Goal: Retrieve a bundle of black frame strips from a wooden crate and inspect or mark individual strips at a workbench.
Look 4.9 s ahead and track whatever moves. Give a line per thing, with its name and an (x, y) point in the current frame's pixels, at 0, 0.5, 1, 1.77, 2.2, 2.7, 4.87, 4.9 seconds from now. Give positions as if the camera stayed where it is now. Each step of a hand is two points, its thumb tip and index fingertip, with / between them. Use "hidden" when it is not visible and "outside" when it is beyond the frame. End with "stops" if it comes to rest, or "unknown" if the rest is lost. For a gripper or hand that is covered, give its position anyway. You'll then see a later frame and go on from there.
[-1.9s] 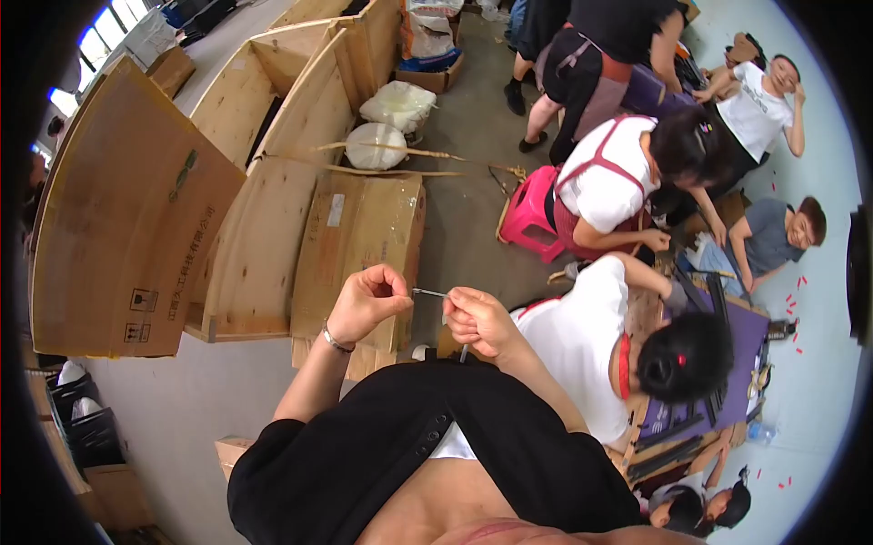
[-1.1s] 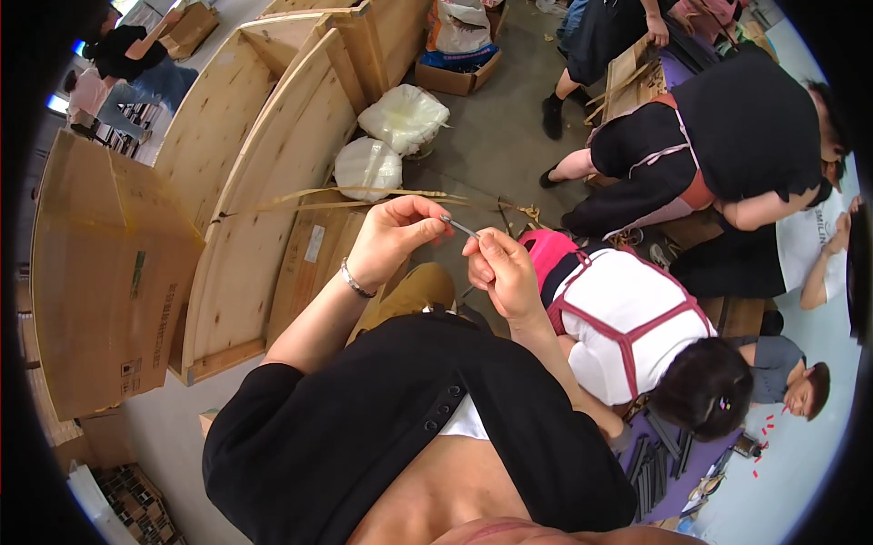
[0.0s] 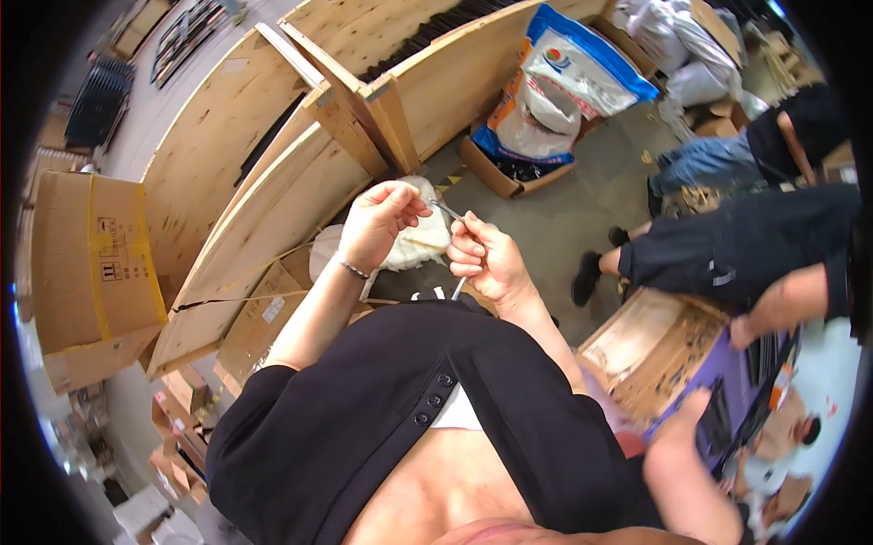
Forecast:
silver L-shaped hex key: (454, 214) (506, 127) (476, 107) (420, 22) (453, 10) (510, 6) (513, 43) (517, 41)
left hand: (404, 189)/(413, 194) (486, 119)/(484, 121) (447, 99)/(459, 105) (404, 26)/(409, 26) (384, 38)/(390, 39) (440, 58)/(436, 66) (486, 59)/(479, 80) (486, 60)/(477, 81)
right hand: (471, 212)/(461, 231) (519, 128)/(516, 143) (492, 108)/(489, 120) (430, 18)/(431, 27) (454, 11)/(458, 15) (509, 7)/(510, 7) (521, 37)/(527, 40) (520, 40)/(526, 41)

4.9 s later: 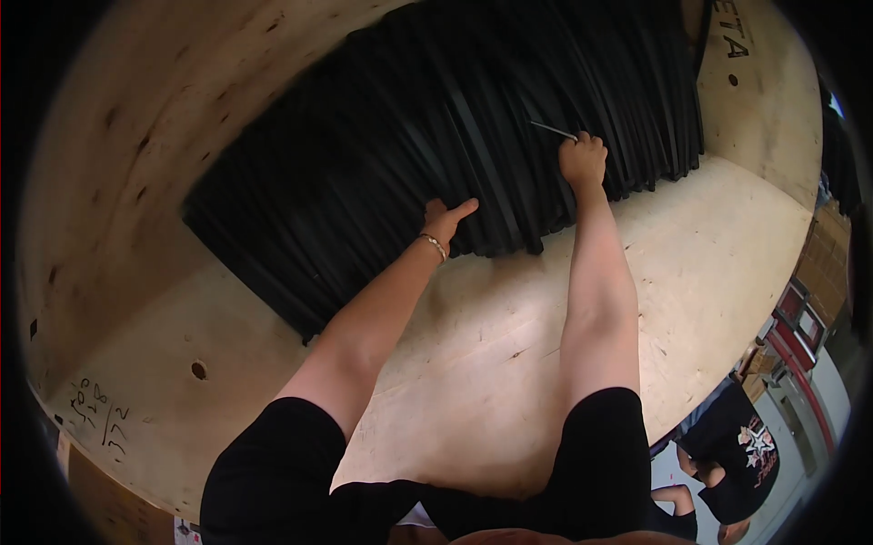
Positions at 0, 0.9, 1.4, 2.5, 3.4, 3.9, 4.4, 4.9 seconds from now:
silver L-shaped hex key: (559, 131) (569, 130) (558, 146) (525, 149) (507, 142) (479, 114) (452, 172) (435, 258)
bundle of black frame strips: (498, 147) (498, 147) (486, 152) (450, 171) (408, 187) (392, 181) (377, 217) (330, 326)
left hand: (474, 198)/(440, 196) (470, 202)/(455, 203) (462, 209)/(449, 205) (398, 222)/(428, 224) (365, 212)/(387, 201) (333, 153)/(384, 164) (357, 225)/(365, 200) (302, 344)/(321, 281)
right hand: (568, 141)/(576, 137) (567, 142)/(568, 146) (556, 153)/(555, 158) (519, 151)/(496, 154) (482, 144)/(461, 146) (471, 121)/(448, 132) (438, 182)/(456, 174) (415, 282)/(421, 260)

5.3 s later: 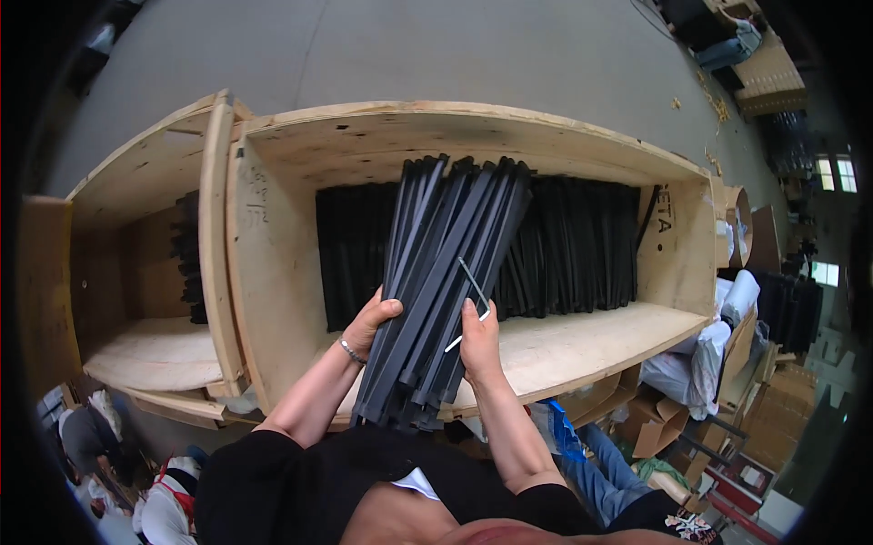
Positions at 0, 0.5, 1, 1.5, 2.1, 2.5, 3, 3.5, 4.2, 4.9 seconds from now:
silver L-shaped hex key: (479, 293) (466, 375) outside hidden hidden hidden hidden hidden hidden hidden
bundle of black frame strips: (439, 279) (303, 447) outside outside hidden hidden hidden hidden hidden hidden
left hand: (399, 304)/(411, 283) (290, 467)/(318, 348) outside unknown
right hand: (467, 300)/(469, 291) (445, 403)/(446, 357) outside unknown

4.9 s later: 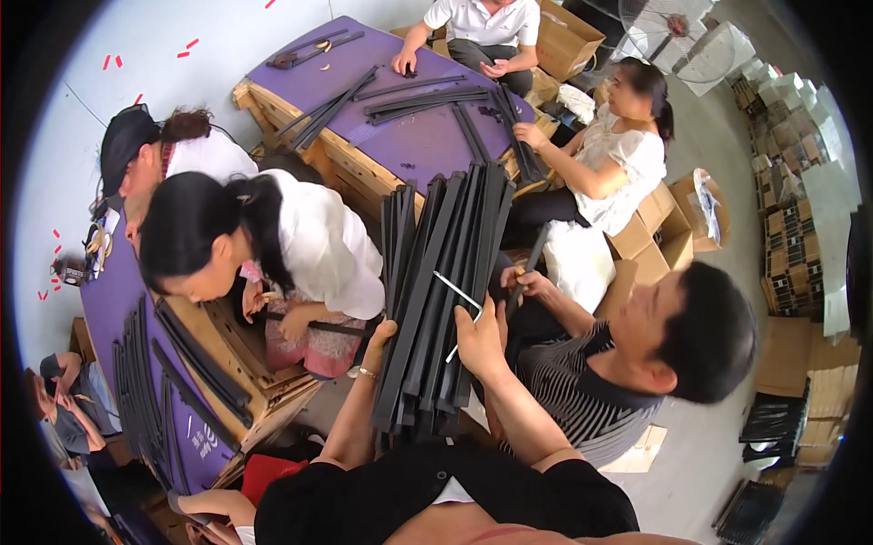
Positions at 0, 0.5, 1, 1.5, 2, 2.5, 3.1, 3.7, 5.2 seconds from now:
silver L-shaped hex key: (465, 296) (455, 205) (471, 171) (470, 183) (473, 184) (494, 199) (415, 328) (415, 448) outside
bundle of black frame strips: (436, 293) (432, 200) (448, 162) (456, 165) (454, 172) (457, 164) (452, 170) stops
left hand: (398, 320)/(423, 307) (396, 209)/(415, 211) (420, 167)/(428, 167) (436, 179)/(431, 176) (439, 174)/(416, 162) (409, 192)/(394, 191) (403, 375)/(393, 366) (379, 468)/(373, 461) outside
right hand: (462, 308)/(479, 284) (450, 210)/(458, 205) (464, 175)/(478, 171) (470, 183)/(485, 179) (477, 186)/(481, 196) (495, 202)/(487, 203) (437, 326)/(420, 338) (425, 449)/(424, 456) outside

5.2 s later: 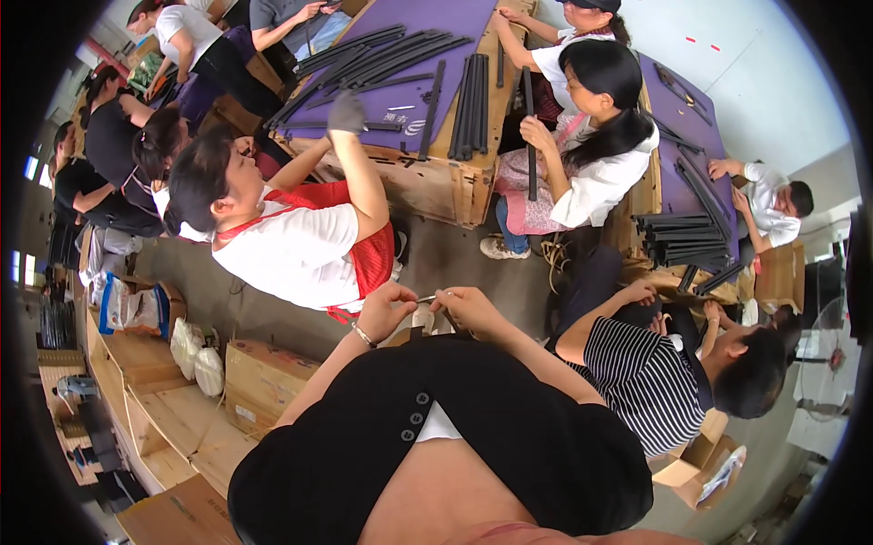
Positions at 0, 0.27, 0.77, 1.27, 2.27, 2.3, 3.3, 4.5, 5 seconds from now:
silver L-shaped hex key: (427, 298) (411, 272) (468, 267) (468, 244) (346, 270) (342, 272) (332, 253) (440, 164) (437, 155)
left hand: (412, 305)/(410, 298) (393, 276)/(391, 273) (447, 259)/(448, 253) (444, 247)/(449, 241) (327, 276)/(321, 275) (323, 280)/(317, 279) (308, 272)/(310, 273) (377, 93)/(365, 88) (382, 97)/(375, 94)
right hand: (438, 291)/(434, 311) (429, 265)/(418, 282) (486, 271)/(465, 278) (487, 239)/(472, 256) (366, 259)/(357, 278) (360, 263)/(353, 281) (348, 240)/(341, 260) (456, 160)/(444, 167) (453, 153)/(441, 159)

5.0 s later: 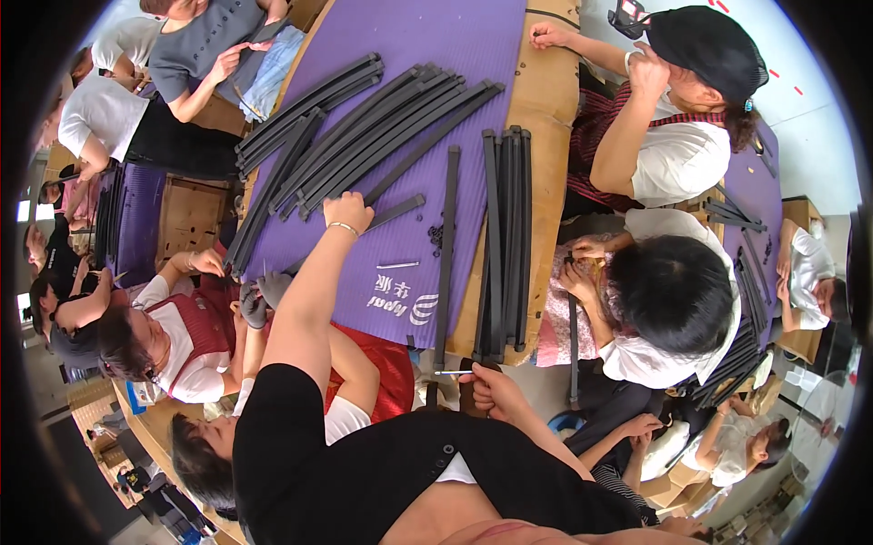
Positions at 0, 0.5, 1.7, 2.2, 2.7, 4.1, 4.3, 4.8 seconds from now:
silver L-shaped hex key: (457, 372) (462, 365) outside outside outside outside (349, 539) outside
single black frame strip: (423, 146) (456, 195) outside outside outside outside outside (280, 535)
left hand: (366, 210)/(355, 201) (422, 252)/(414, 274) outside outside outside outside outside outside
right hand: (478, 365)/(463, 381) (476, 364)/(463, 375) outside outside outside outside (352, 544)/(343, 534) outside

